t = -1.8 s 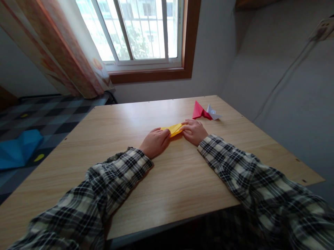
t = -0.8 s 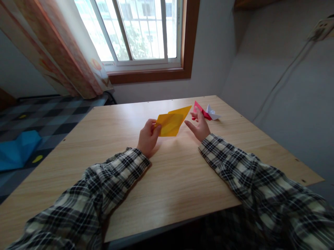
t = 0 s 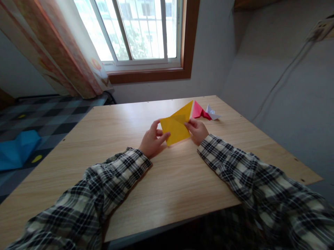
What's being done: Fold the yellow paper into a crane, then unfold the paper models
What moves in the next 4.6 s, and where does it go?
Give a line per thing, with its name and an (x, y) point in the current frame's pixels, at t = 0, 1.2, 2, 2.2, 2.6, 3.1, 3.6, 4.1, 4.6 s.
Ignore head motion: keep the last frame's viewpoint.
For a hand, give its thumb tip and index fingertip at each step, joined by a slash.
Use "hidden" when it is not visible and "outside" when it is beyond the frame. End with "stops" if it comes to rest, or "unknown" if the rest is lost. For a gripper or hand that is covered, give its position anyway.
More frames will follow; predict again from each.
yellow origami paper: (177, 126) (175, 134) (173, 132) (173, 132) (173, 133) stops
left hand: (169, 134)/(164, 121) (175, 146)/(178, 139) (175, 146)/(175, 136) (175, 147)/(176, 137) (175, 146)/(176, 138) (175, 146)/(175, 139) (175, 147)/(174, 132) (175, 147)/(174, 130) (175, 143)/(174, 128)
right hand: (183, 122)/(180, 123) (181, 131)/(178, 124) (183, 133)/(179, 128) (183, 132)/(179, 131) (183, 129)/(179, 130) (186, 132)/(180, 132) (183, 132)/(179, 131) (180, 133)/(182, 133) (180, 135)/(179, 136)

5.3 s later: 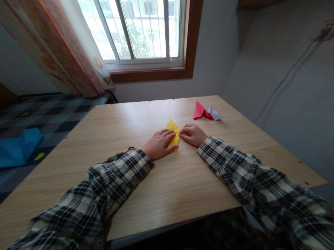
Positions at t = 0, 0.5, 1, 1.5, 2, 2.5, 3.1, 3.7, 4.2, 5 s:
left hand: (178, 146)/(177, 136) (178, 147)/(177, 136) (178, 147)/(177, 135) (178, 147)/(177, 135) (177, 146)/(176, 135) (172, 140)/(173, 133) stops
right hand: (181, 135)/(179, 136) (181, 135)/(178, 136) (183, 132)/(179, 133) (181, 133)/(180, 135) (179, 135)/(178, 140) (179, 136)/(177, 142) (178, 139)/(177, 145) (178, 140)/(177, 148) (178, 137)/(175, 143) (178, 136)/(175, 131)

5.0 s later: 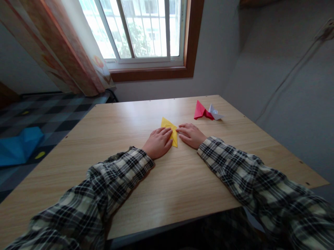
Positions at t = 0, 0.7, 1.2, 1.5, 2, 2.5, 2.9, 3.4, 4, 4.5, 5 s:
right hand: (179, 135)/(175, 131) (179, 137)/(174, 137) (179, 135)/(176, 133) (179, 135)/(177, 130) (178, 135)/(176, 132) (176, 141)/(176, 137) (178, 136)/(179, 137) (180, 134)/(182, 136) (182, 133)/(183, 133) (183, 132)/(181, 132) (185, 132)/(181, 132)

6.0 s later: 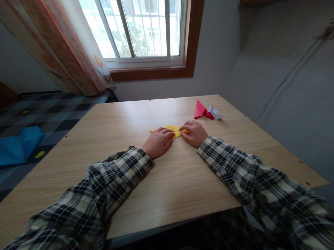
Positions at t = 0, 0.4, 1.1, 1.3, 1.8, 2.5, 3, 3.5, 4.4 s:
right hand: (182, 133)/(180, 132) (180, 134)/(180, 138) (182, 133)/(184, 137) (183, 132)/(184, 136) (185, 130)/(187, 134) (186, 130)/(187, 133) (186, 130)/(188, 133) (181, 133)/(179, 132) (181, 133)/(184, 137)

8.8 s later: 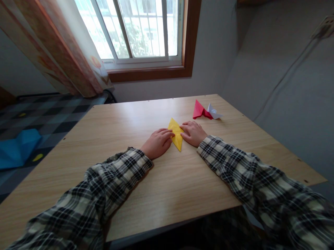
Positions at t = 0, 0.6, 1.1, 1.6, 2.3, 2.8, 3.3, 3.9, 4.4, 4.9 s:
right hand: (181, 134)/(179, 128) (179, 136)/(178, 127) (180, 136)/(178, 130) (181, 135)/(176, 126) (182, 134)/(178, 135) (182, 135)/(178, 135) (183, 135)/(178, 137) (182, 135)/(178, 136) (182, 135)/(181, 137) (184, 134)/(181, 136)

